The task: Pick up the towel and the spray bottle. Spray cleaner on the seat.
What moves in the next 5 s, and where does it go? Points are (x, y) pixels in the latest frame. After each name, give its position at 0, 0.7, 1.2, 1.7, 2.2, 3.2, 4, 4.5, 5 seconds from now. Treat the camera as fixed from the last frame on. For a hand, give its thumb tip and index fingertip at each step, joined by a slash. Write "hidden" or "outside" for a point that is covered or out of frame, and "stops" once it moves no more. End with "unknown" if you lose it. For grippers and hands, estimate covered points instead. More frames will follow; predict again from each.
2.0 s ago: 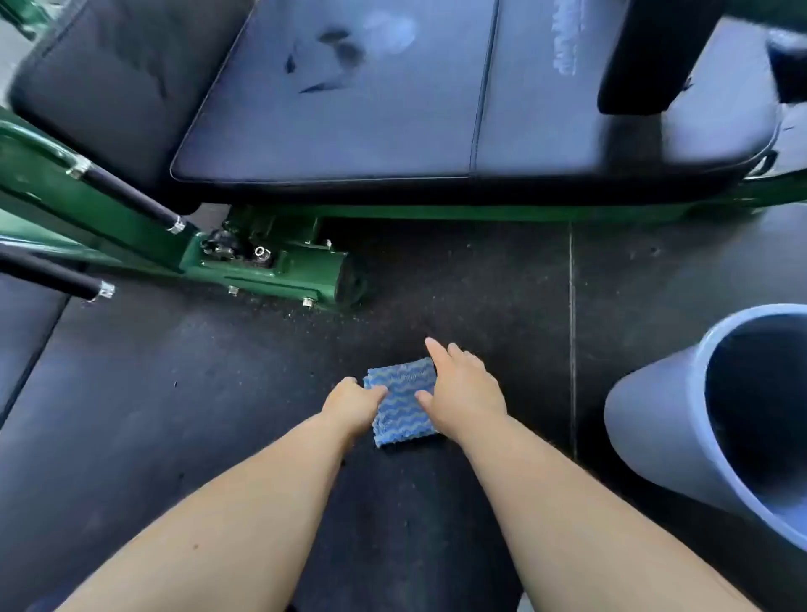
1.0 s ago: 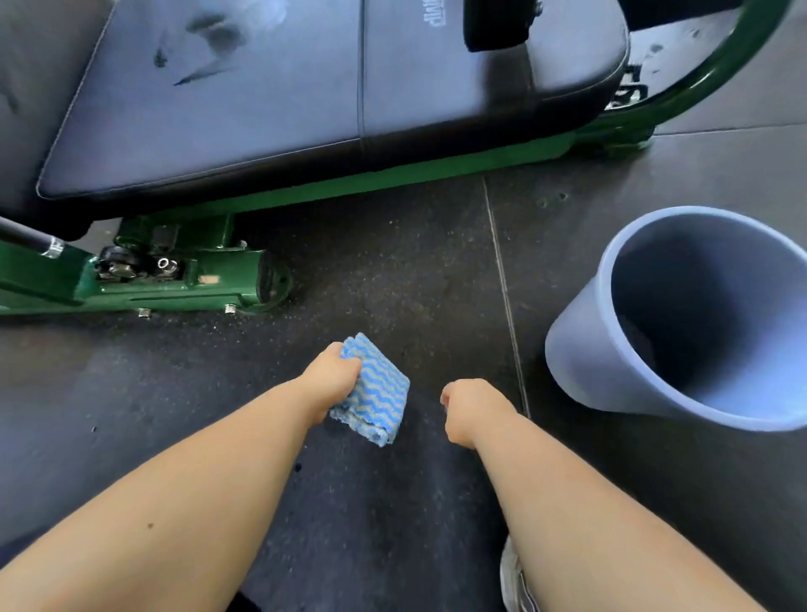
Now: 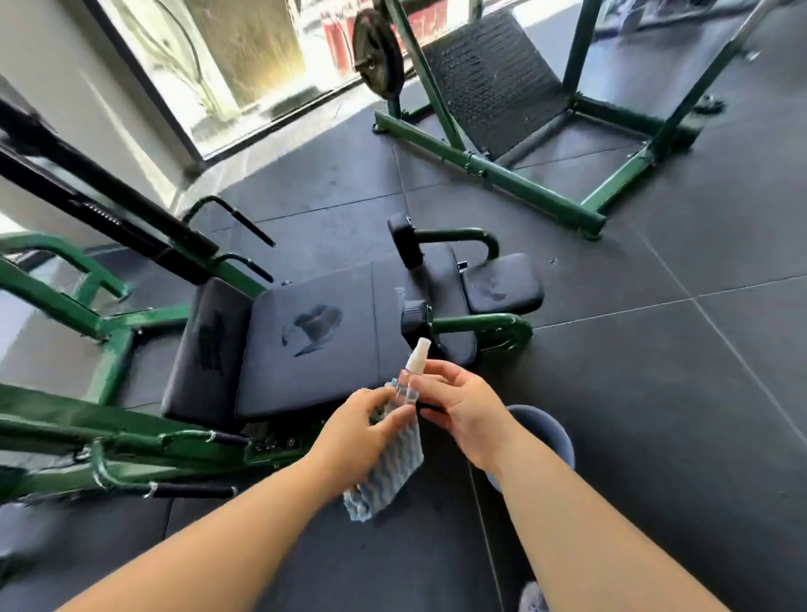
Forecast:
blue and white zigzag towel: (388, 464) (651, 246) (592, 198) (537, 254) (499, 283) (493, 287) (499, 284) (513, 278) (500, 271)
small clear spray bottle: (410, 374) (682, 216) (611, 173) (560, 218) (555, 234) (546, 263) (563, 262) (573, 261) (554, 234)
left hand: (414, 409)/(414, 402) (642, 190)/(645, 190) (580, 169)/(581, 172) (528, 252)/(524, 241) (492, 284)/(482, 278) (487, 286)/(475, 282) (493, 282)/(483, 277) (506, 274)/(498, 268) (495, 268)/(486, 263)
right hand: (407, 381)/(404, 369) (661, 210)/(644, 210) (590, 166)/(585, 183) (548, 213)/(557, 225) (511, 254)/(526, 264) (531, 261)/(548, 266) (536, 251)/(551, 258) (560, 259)/(576, 269) (542, 230)/(555, 241)

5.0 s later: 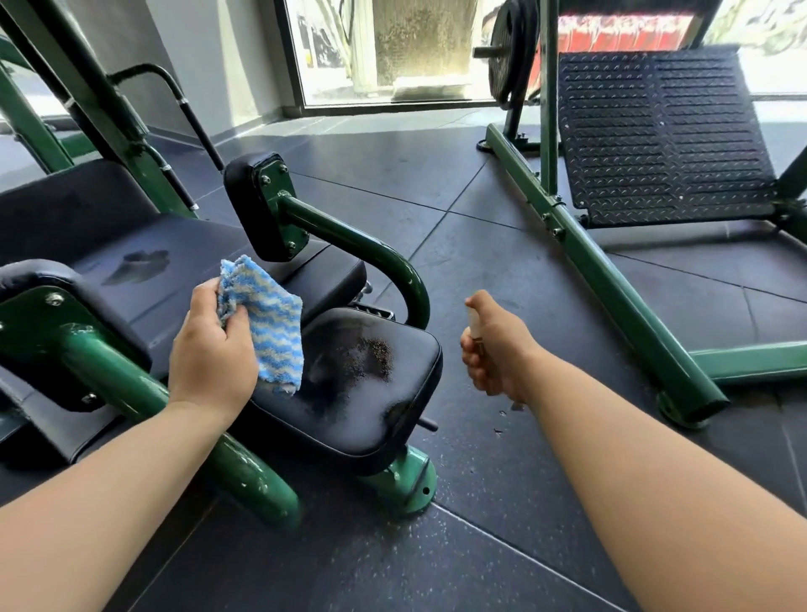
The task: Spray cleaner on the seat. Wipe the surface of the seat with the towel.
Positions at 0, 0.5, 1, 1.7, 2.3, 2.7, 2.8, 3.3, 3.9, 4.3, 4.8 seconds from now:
blue and white zigzag towel: (266, 323) (203, 312) (253, 362) (453, 501) (479, 491) (484, 415) (488, 347) (321, 386) (279, 358) (267, 359) (324, 347)
small clear spray bottle: (475, 326) (430, 377) (377, 438) (505, 529) (496, 535) stops
left hand: (235, 303)/(234, 281) (166, 296)/(161, 271) (225, 348)/(230, 314) (437, 495)/(456, 473) (466, 495)/(478, 473) (442, 396)/(435, 368) (376, 378)/(373, 348) (244, 387)/(257, 379) (217, 403)/(237, 404) (221, 400)/(239, 396) (346, 339)/(329, 310)
right hand: (461, 304)/(470, 343) (326, 342)/(358, 377) (339, 416)/(372, 456) (502, 532)/(492, 518) (523, 531)/(509, 487) (493, 416)/(488, 406) (501, 348)/(500, 340) (362, 366)/(326, 349) (287, 390)/(256, 380) (289, 394)/(240, 393) (370, 301)/(344, 293)

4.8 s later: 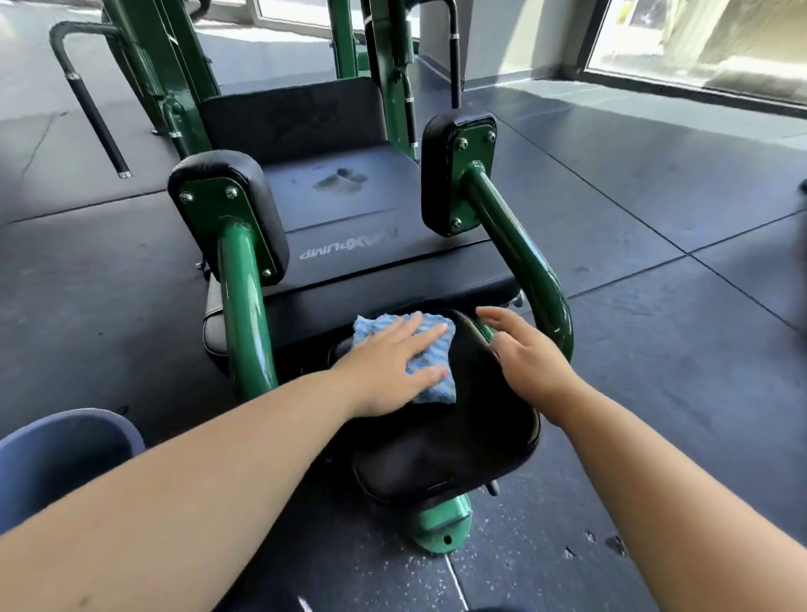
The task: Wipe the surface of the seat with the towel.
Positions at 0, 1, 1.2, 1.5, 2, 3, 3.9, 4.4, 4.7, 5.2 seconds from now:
blue and white zigzag towel: (414, 353) (518, 397) (443, 336) (505, 438) (460, 420) (382, 364) (468, 360) (452, 317) (458, 325) (474, 348)
left hand: (438, 361)/(442, 317) (535, 424)/(551, 415) (449, 345)/(464, 331) (493, 482)/(518, 456) (478, 451)/(486, 395) (418, 383)/(416, 344) (405, 359)/(404, 323) (402, 355)/(403, 325) (403, 357)/(404, 325) (402, 367)/(407, 335)
right hand: (491, 333)/(470, 307) (551, 395)/(502, 396) (552, 391)/(506, 390) (536, 386)/(504, 382) (539, 390)/(510, 382) (513, 369)/(496, 364) (489, 371)/(499, 344) (470, 318)/(473, 318) (441, 309)/(459, 322) (494, 336)/(496, 332)

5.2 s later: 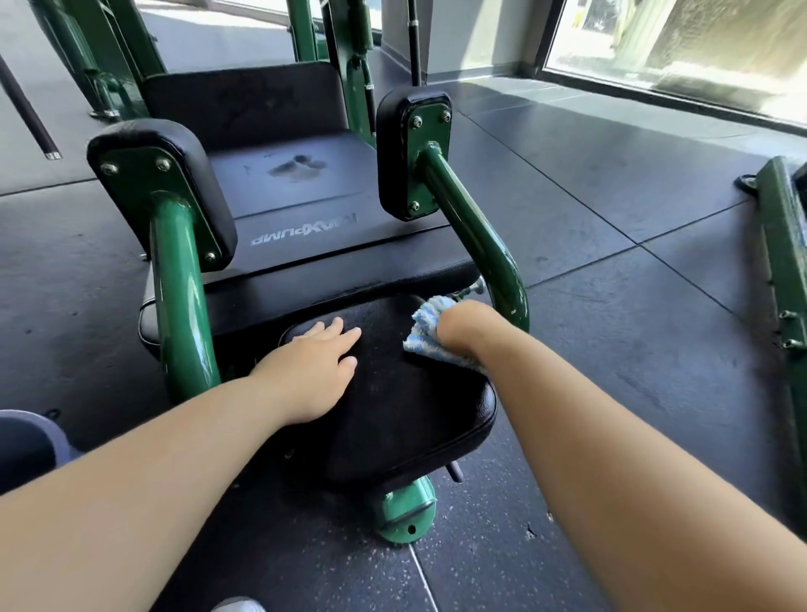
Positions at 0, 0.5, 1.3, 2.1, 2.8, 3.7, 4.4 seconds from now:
blue and white zigzag towel: (431, 331) (439, 341) (476, 397) (400, 462) (473, 420) (345, 497) (363, 361)
left hand: (355, 351)/(362, 319) (366, 377)/(369, 339) (350, 415)/(366, 373) (318, 414)/(365, 385) (299, 413)/(350, 401) (293, 483)/(327, 464) (347, 375)/(344, 339)
right hand: (451, 317)/(454, 315) (445, 337)/(459, 330) (512, 398)/(508, 398) (401, 472)/(448, 450) (465, 444)/(508, 428) (345, 546)/(357, 470) (444, 341)/(419, 323)

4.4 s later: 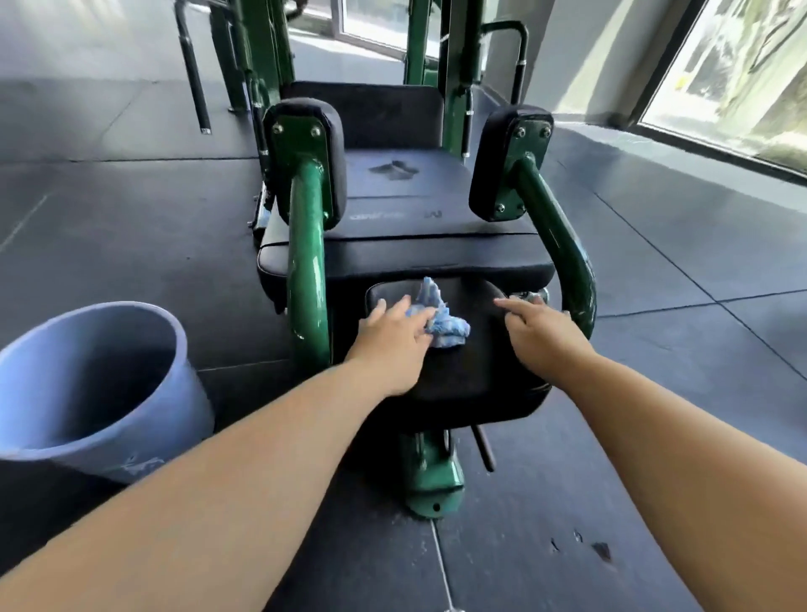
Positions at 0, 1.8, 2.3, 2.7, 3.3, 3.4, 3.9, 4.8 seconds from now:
blue and white zigzag towel: (438, 318) (357, 275) (355, 274) (356, 332) (380, 415) (410, 428) (477, 401) (510, 439)
left hand: (423, 324)/(424, 297) (360, 290)/(352, 301) (362, 284)/(355, 299) (359, 353)/(365, 360) (386, 414)/(389, 421) (410, 420)/(407, 427) (443, 391)/(450, 371) (451, 370)/(468, 352)
right hand: (513, 313)/(492, 298) (456, 292)/(441, 284) (454, 292)/(438, 275) (452, 297)/(435, 280) (532, 317)/(510, 307) (564, 328)/(545, 328) (495, 413)/(481, 405) (492, 446)/(482, 431)

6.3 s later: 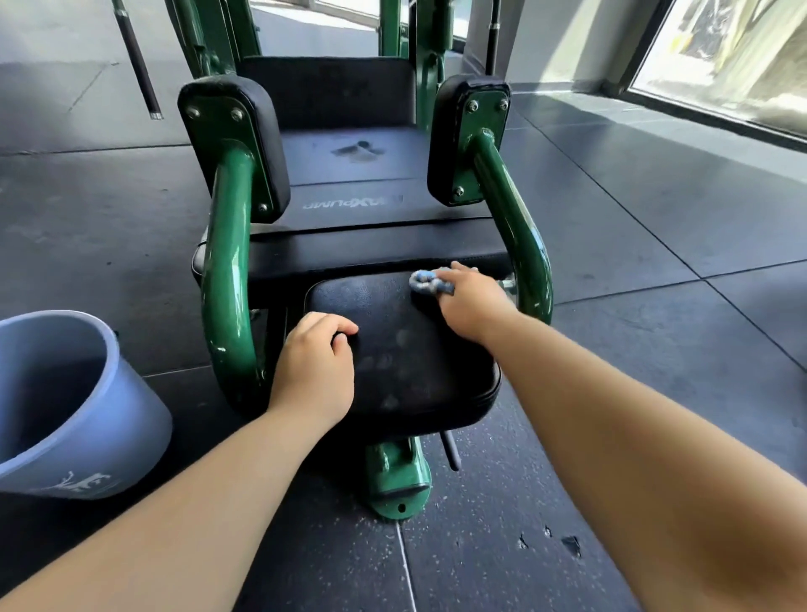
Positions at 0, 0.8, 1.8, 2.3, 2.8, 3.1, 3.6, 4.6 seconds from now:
blue and white zigzag towel: (430, 283) (388, 301) (471, 288) (477, 326) (354, 404) (480, 447) (367, 458) (320, 416)
left hand: (330, 333)/(352, 328) (292, 338)/(300, 322) (299, 341)/(298, 324) (297, 361)/(315, 352) (289, 397)/(302, 365) (289, 401)/(305, 366) (301, 402)/(314, 380) (317, 405)/(322, 377)
right hand: (441, 293)/(418, 267) (367, 322)/(348, 291) (465, 308)/(460, 311) (478, 347)/(453, 331) (305, 443)/(294, 409) (465, 459)/(502, 419) (386, 460)/(388, 438) (470, 400)/(473, 372)

